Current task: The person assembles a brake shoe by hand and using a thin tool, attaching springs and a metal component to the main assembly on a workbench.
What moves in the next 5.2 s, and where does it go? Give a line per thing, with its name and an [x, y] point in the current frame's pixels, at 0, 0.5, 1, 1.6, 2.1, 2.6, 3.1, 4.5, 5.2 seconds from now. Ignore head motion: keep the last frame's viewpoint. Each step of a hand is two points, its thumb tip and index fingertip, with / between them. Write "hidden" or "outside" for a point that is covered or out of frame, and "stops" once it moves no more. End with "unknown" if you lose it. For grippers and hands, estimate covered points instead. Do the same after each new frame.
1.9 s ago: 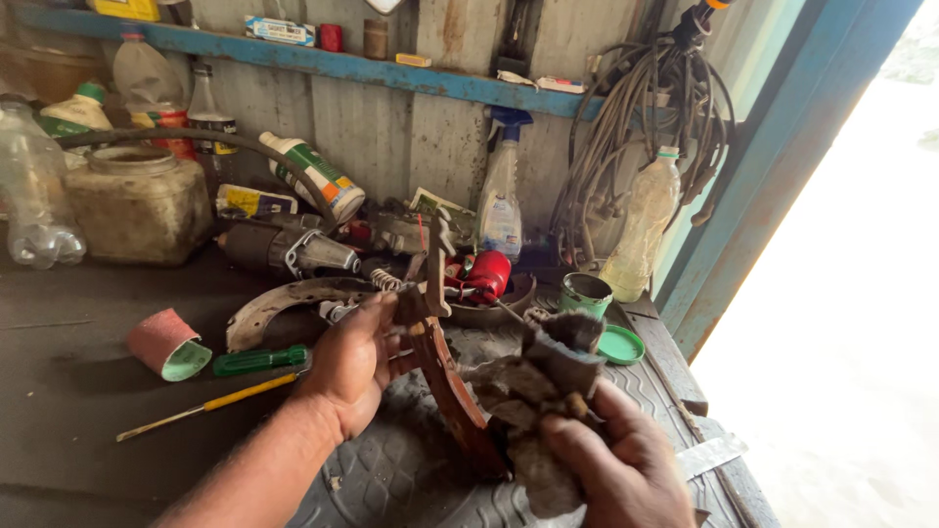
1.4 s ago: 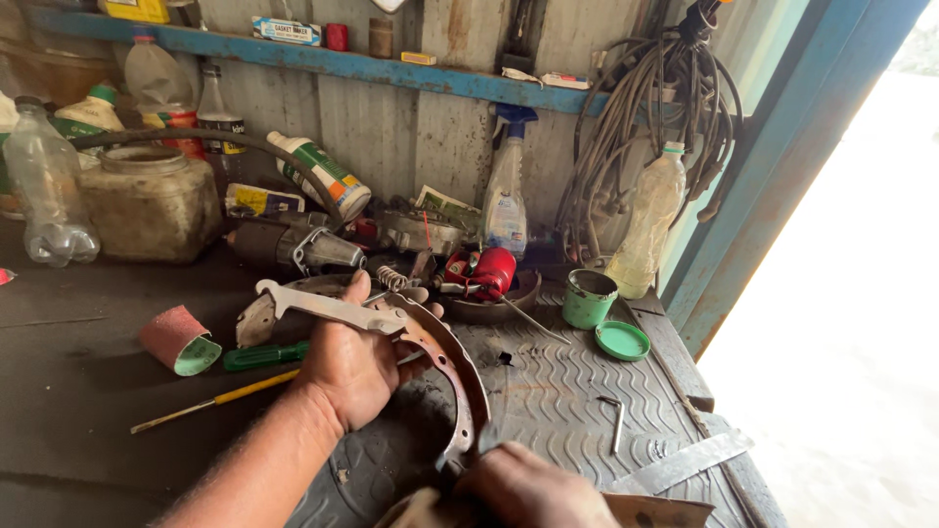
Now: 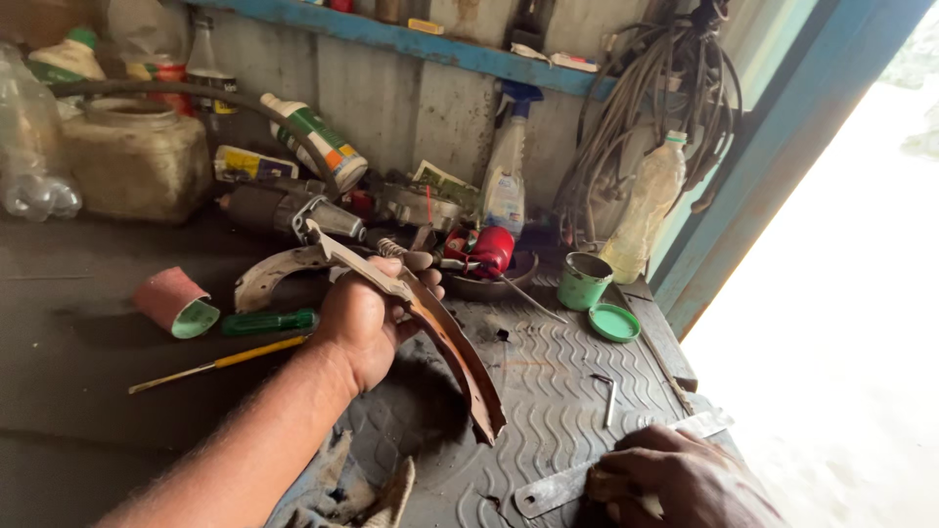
rusty brake shoe with lever: [437, 323] [436, 336] [440, 325] [456, 356] [451, 351] [438, 347] [427, 340] [460, 345] [461, 350]
brown sandpaper piece: [607, 484] [526, 374] hidden hidden [530, 498] [548, 425] [561, 372] hidden [501, 358]
left hand: [395, 264]/[422, 262] [419, 244]/[437, 269] [415, 247]/[433, 264] [453, 259]/[472, 278] [439, 249]/[457, 268] [432, 240]/[449, 271] [427, 255]/[450, 284] [473, 251]/[496, 308] [484, 265]/[498, 315]
right hand: [616, 498]/[602, 470] [504, 358]/[498, 352] [472, 384]/[486, 383] [466, 402]/[476, 402] [471, 431]/[488, 427] [468, 387]/[478, 387] [536, 338]/[527, 347] [454, 452]/[405, 432] [508, 371]/[497, 355]

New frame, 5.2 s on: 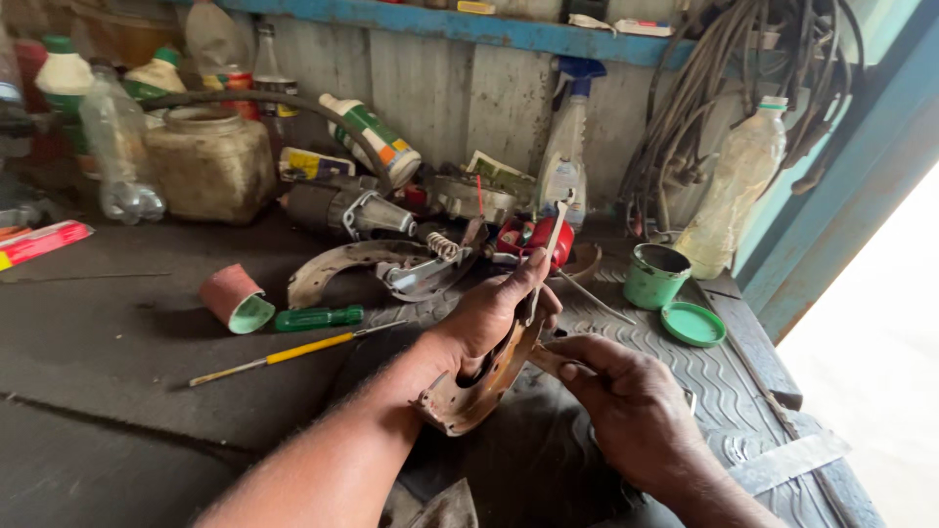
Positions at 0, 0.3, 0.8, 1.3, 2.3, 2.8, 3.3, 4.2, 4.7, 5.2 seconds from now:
rusty brake shoe with lever: [511, 349] [505, 361] [512, 368] [500, 372] [500, 378] [504, 380] [505, 376] [507, 348] [516, 332] [523, 339]
brown sandpaper piece: [549, 361] [507, 377] [520, 372] [505, 383] [504, 378] [518, 370] [517, 376] [546, 342] [515, 349] [529, 341]
left hand: [533, 258]/[552, 312] [548, 270]/[563, 324] [558, 275]/[567, 326] [558, 279]/[571, 327] [553, 282]/[571, 314] [554, 285]/[568, 317] [556, 285]/[569, 316] [485, 240]/[521, 255] [488, 245]/[520, 257] [510, 246]/[541, 264]
right hand: [561, 374]/[549, 355] [543, 419]/[492, 394] [569, 426]/[504, 399] [557, 423]/[498, 397] [553, 420]/[492, 398] [565, 385]/[519, 371] [560, 400]/[508, 381] [550, 343]/[560, 329] [525, 375]/[517, 352] [533, 359]/[529, 346]

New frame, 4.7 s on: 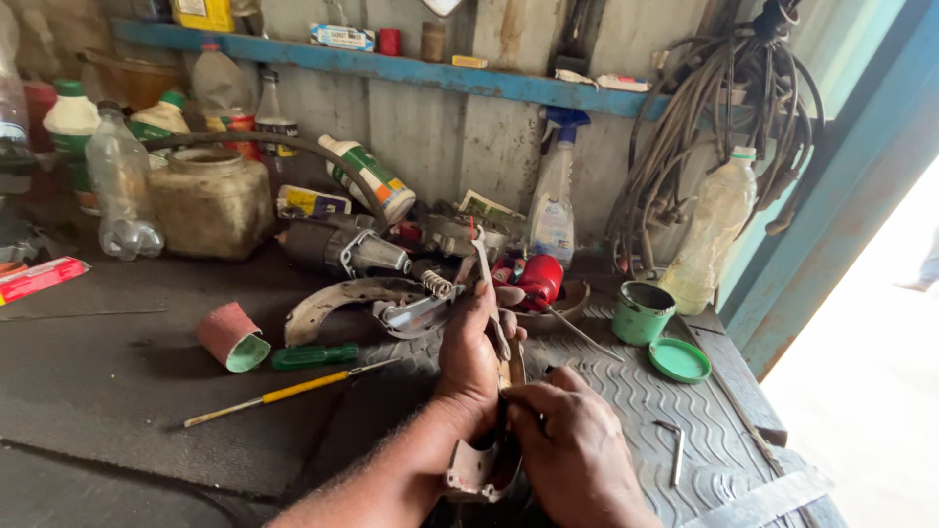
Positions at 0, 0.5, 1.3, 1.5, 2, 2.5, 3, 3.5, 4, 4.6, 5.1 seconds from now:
rusty brake shoe with lever: [508, 367] [515, 374] [503, 365] [501, 365] [500, 363] [498, 375] [489, 413] [479, 421] [475, 412] [474, 398] [505, 369]
brown sandpaper piece: [508, 384] [521, 376] [507, 409] [508, 407] [511, 402] [514, 397] [503, 408] [492, 420] [509, 470] hidden hidden
left hand: [480, 281]/[511, 293] [502, 283]/[532, 300] [464, 252]/[501, 290] [462, 257]/[497, 299] [452, 251]/[487, 291] [512, 276]/[507, 301] [526, 281]/[514, 315] [517, 273]/[511, 298] [507, 267]/[498, 294] [502, 262]/[472, 279] [526, 272]/[502, 258]
right hand: [517, 410]/[509, 387] [525, 394]/[520, 381] [511, 416]/[509, 403] [510, 415]/[508, 407] [509, 413]/[514, 405] [514, 404]/[509, 390] [503, 441]/[503, 447] [488, 430]/[493, 444] [497, 450]/[504, 470] [462, 420]/[492, 449] [508, 410]/[517, 410]

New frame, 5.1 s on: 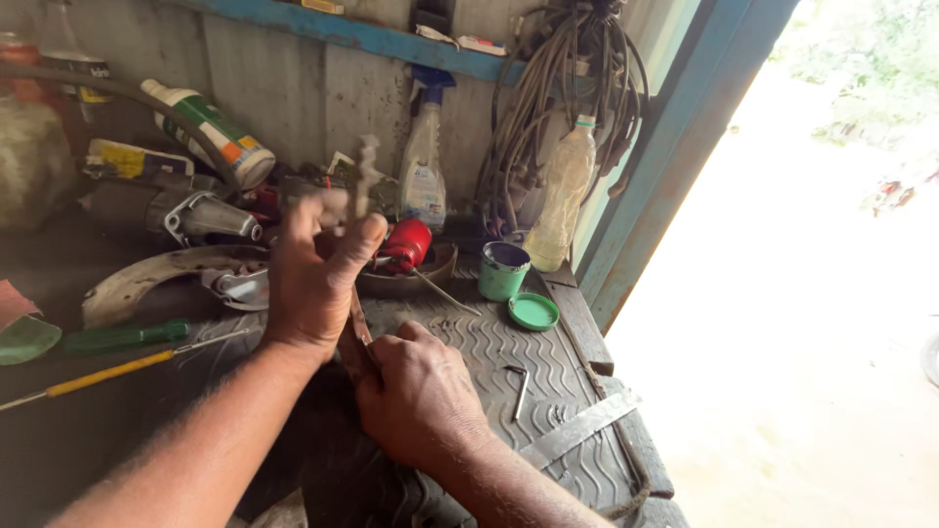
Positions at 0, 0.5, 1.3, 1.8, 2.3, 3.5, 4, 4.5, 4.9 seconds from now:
rusty brake shoe with lever: [357, 330] [342, 314] [325, 325] [334, 312] [332, 302] [381, 352] [384, 356] [384, 358] [388, 365]
brown sandpaper piece: hidden hidden hidden hidden hidden [364, 336] [353, 352] [367, 339] [375, 350]
left hand: [373, 226]/[352, 213] [269, 218]/[323, 259] [241, 216]/[299, 250] [234, 199]/[286, 228] [252, 226]/[304, 265] [388, 264]/[417, 299] [392, 261]/[420, 299] [391, 264]/[416, 306] [389, 276]/[421, 316]
right hand: [363, 371]/[376, 371] [349, 377]/[364, 370] [329, 373]/[348, 363] [358, 386]/[357, 361] [340, 386]/[363, 379] [412, 359]/[357, 330] [401, 371]/[354, 353] [411, 365]/[363, 351] [402, 379]/[352, 369]

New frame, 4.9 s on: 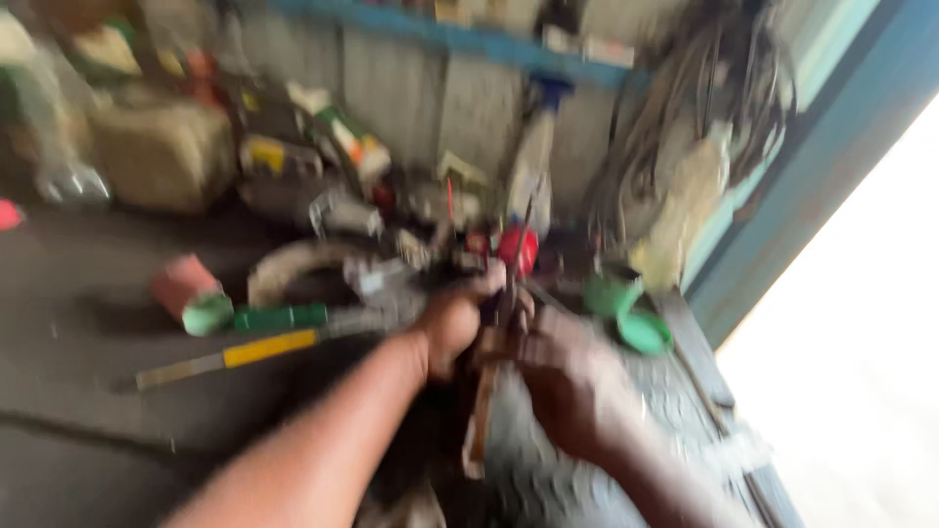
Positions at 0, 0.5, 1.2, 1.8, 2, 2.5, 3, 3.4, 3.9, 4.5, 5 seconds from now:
rusty brake shoe with lever: [493, 359] [488, 351] [483, 337] [475, 335] [476, 329] [461, 333] [466, 334] [462, 340] [462, 338] [469, 335] [482, 338]
brown sandpaper piece: [496, 343] [457, 410] [483, 381] [474, 357] [455, 385] [448, 402] [444, 424] [457, 383] [414, 429] [450, 388] [516, 297]
left hand: [499, 273]/[527, 314] [497, 258]/[525, 302] [483, 248]/[514, 293] [479, 246]/[502, 286] [474, 245]/[500, 282] [455, 216]/[478, 270] [478, 242]/[488, 295] [484, 247]/[496, 303] [476, 244]/[490, 296] [479, 248]/[501, 298] [496, 261]/[519, 304]
right hand: [520, 375]/[475, 359] [521, 414]/[455, 401] [505, 402]/[471, 377] [498, 384]/[474, 353] [483, 411]/[454, 386] [485, 429]/[447, 410] [476, 437]/[428, 411] [481, 420]/[445, 388] [457, 455]/[417, 427] [479, 419]/[451, 386] [531, 337]/[514, 300]

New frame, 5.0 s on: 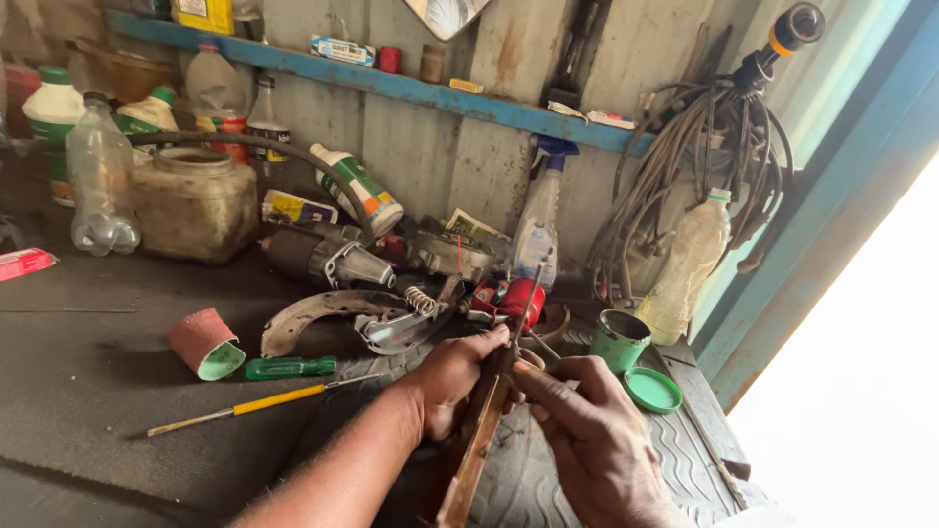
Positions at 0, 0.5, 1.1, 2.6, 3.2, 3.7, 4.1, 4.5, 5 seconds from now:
rusty brake shoe with lever: [487, 403] [476, 409] [486, 408] [469, 392] [466, 393] [464, 399] [458, 395] [451, 391] [446, 389]
brown sandpaper piece: [522, 367] [489, 388] [483, 392] [471, 467] [454, 499] [485, 489] [482, 467] [505, 436] [468, 449]
left hand: [503, 326]/[524, 370] [497, 326]/[525, 363] [498, 330]/[523, 367] [463, 297]/[492, 336] [467, 299]/[487, 346] [466, 303]/[487, 352] [460, 298]/[481, 344] [431, 296]/[459, 324] [408, 276]/[438, 312]
right hand: [537, 407]/[520, 369] [503, 443]/[470, 397] [513, 438]/[478, 401] [500, 482]/[466, 469] [481, 522]/[467, 499] [485, 499]/[474, 474] [481, 480]/[482, 453] [504, 447]/[493, 408] [488, 477]/[471, 446]

